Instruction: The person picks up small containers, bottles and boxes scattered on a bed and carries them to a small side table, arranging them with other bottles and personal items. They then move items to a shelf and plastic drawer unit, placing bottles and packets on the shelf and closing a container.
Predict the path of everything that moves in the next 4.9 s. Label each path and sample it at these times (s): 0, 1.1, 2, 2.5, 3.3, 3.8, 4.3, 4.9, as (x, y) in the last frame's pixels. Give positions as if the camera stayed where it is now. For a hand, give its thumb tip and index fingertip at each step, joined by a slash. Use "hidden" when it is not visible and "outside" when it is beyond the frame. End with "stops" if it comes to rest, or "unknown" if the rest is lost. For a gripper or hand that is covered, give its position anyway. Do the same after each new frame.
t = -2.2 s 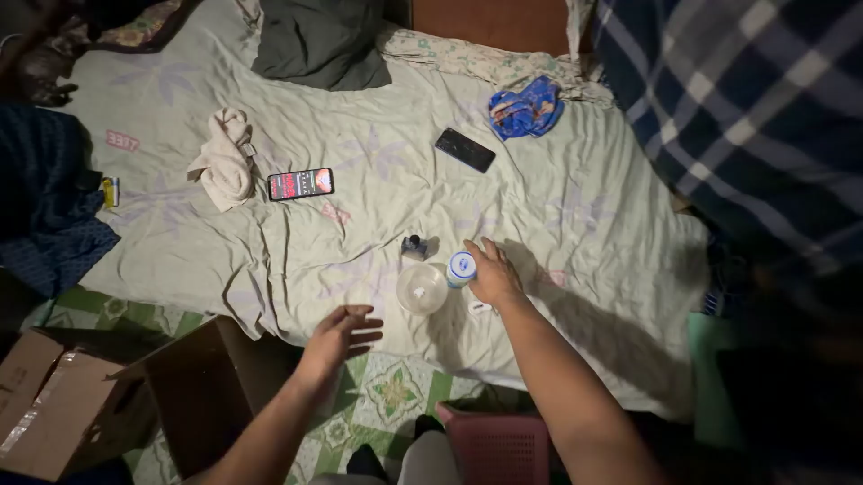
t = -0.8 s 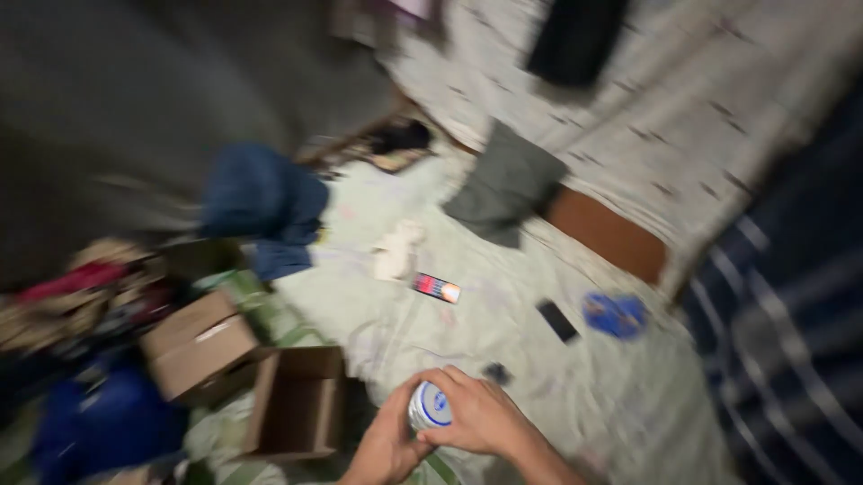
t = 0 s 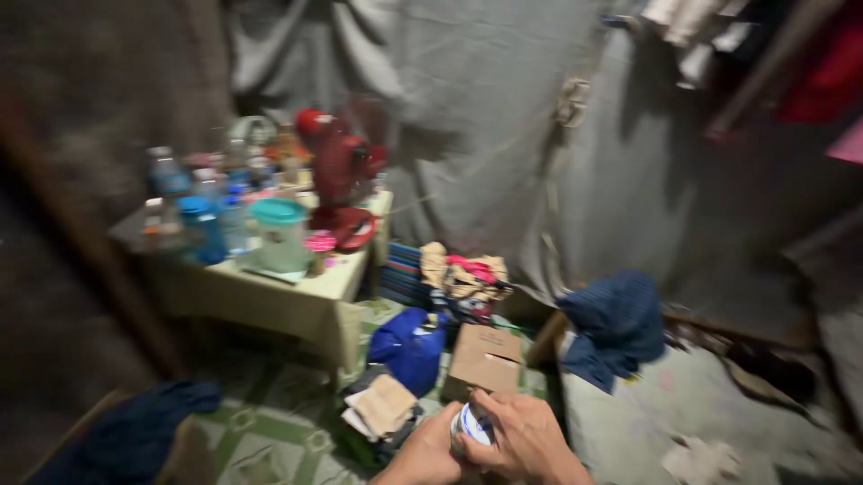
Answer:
small jar with a blue and white lid: (473, 426) (302, 320) (117, 306) (147, 241) (139, 154) (155, 102) (186, 95) (190, 101)
left hand: (477, 466)/(475, 417) (325, 351)/(310, 307) (147, 336)/(135, 293) (171, 262)/(158, 237) (153, 188)/(144, 165) (168, 144)/(154, 126) (171, 136)/(165, 132) (172, 129)/(166, 126)
right hand: (463, 442)/(476, 398) (281, 347)/(306, 299) (76, 333)/(116, 280) (119, 252)/(143, 221) (128, 165)/(144, 143) (145, 112)/(165, 92) (176, 98)/(198, 85) (183, 106)/(202, 91)

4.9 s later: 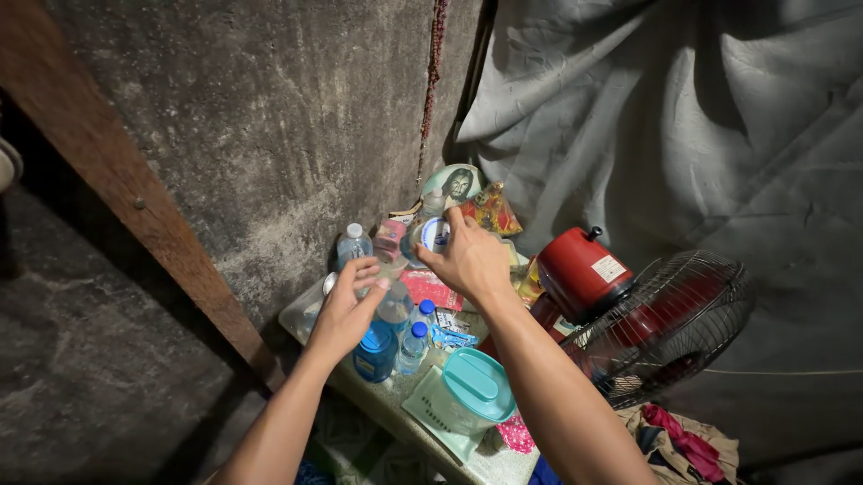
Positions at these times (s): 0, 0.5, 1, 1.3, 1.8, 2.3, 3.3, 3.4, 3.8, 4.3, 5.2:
small jar with a blue and white lid: (430, 237) (422, 215) (408, 215) (402, 232) (396, 242) (389, 244) (370, 251) (367, 252) (358, 255) (358, 255) hidden
left hand: (386, 284)/(375, 259) (409, 263)/(394, 214) (387, 235)/(384, 214) (377, 227)/(375, 217) (367, 225)/(365, 219) (368, 235)/(367, 230) (373, 221)/(373, 218) (379, 210)/(380, 210) (426, 212)/(434, 211) (498, 410)/(501, 385) outside
right hand: (416, 249)/(451, 212) (407, 229)/(438, 196) (396, 223)/(428, 200) (389, 237)/(417, 216) (385, 247)/(414, 221) (381, 251)/(405, 228) (398, 215)/(411, 219) (401, 206)/(411, 213) (421, 207)/(429, 213) (484, 406)/(500, 404) outside

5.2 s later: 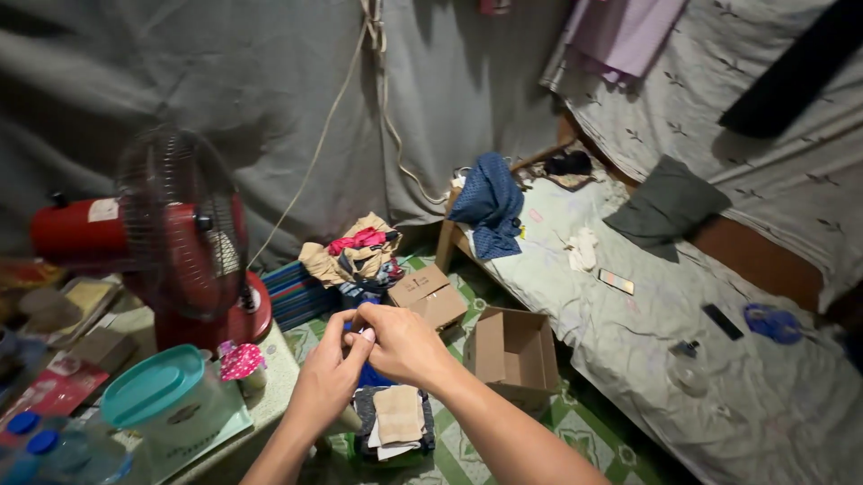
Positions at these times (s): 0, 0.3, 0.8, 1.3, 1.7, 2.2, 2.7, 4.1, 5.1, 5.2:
left hand: (368, 335)/(362, 320) (437, 332)/(428, 316) (574, 340)/(559, 327) (606, 318)/(587, 308) (644, 279)/(626, 270) (703, 264)/(682, 259) (730, 263)/(714, 260) (744, 235)/(728, 235) (721, 259)/(709, 258) (719, 264)/(708, 262)
right hand: (349, 337)/(359, 328) (424, 335)/(428, 324) (564, 341)/(563, 333) (597, 318)/(596, 313) (637, 277)/(636, 271) (695, 263)/(690, 258) (733, 274)/(721, 262) (768, 246)/(759, 242) (746, 277)/(743, 274) (742, 286)/(740, 283)

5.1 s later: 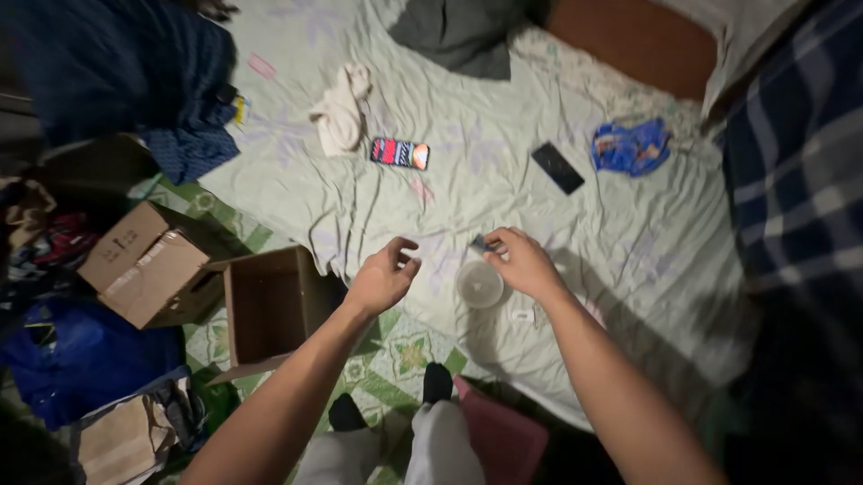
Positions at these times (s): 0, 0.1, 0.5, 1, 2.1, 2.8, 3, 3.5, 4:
small white gadget with clear plastic piece: (523, 315) (523, 315) (520, 307) (515, 296) (454, 268) (317, 350) (247, 411) outside outside
left hand: (417, 261)/(412, 247) (432, 252)/(428, 239) (452, 250)/(448, 240) (454, 257)/(451, 249) (472, 314)/(446, 304) outside outside outside outside
right hand: (488, 255)/(489, 242) (499, 253)/(500, 243) (514, 277)/(515, 263) (527, 292)/(523, 275) (473, 313)/(460, 300) (277, 476)/(295, 450) outside outside outside

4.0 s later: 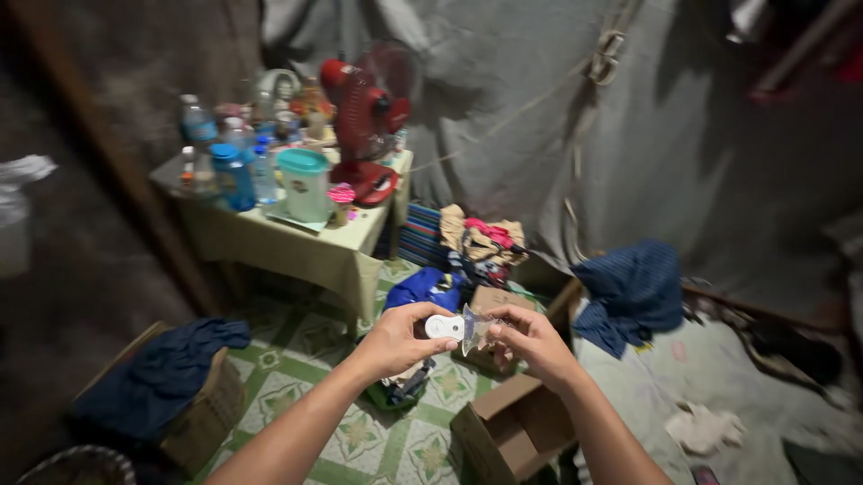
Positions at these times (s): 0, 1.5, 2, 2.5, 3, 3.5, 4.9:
small white gadget with clear plastic piece: (449, 327) (240, 225) (224, 182) (179, 144) (165, 142) (169, 140) hidden
left hand: (455, 347)/(456, 322) (248, 238)/(249, 224) (233, 193)/(230, 190) (185, 145)/(192, 147) (168, 139)/(167, 143) (173, 135)/(171, 140) (197, 155)/(191, 153)
right hand: (493, 328)/(480, 320) (271, 205)/(272, 211) (247, 157)/(247, 167) (213, 117)/(214, 120) (224, 114)/(223, 120) (235, 111)/(235, 118) (245, 92)/(248, 103)

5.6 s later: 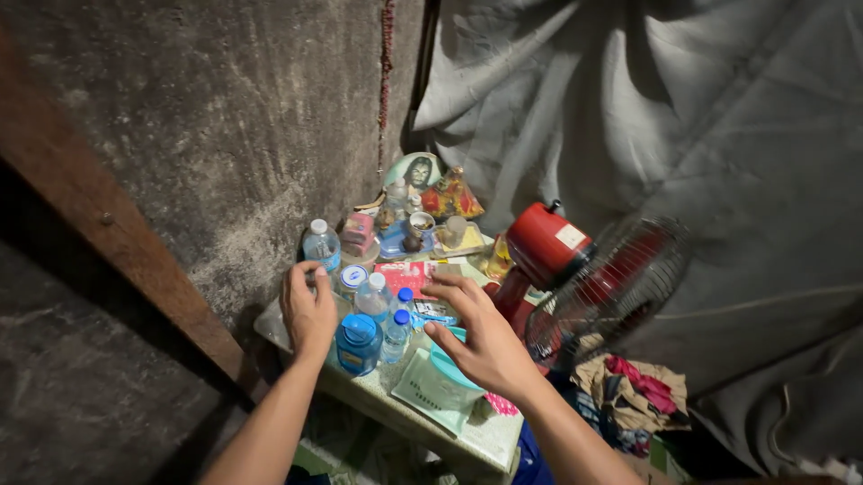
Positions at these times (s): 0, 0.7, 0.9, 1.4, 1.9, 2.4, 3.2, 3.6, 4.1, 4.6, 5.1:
left hand: (324, 271)/(318, 268) (465, 392)/(476, 347) (497, 422)/(504, 367) outside/(635, 473) outside outside outside outside unknown
right hand: (426, 329)/(425, 292) (484, 397)/(496, 339) (505, 420)/(522, 360) outside outside outside outside unknown

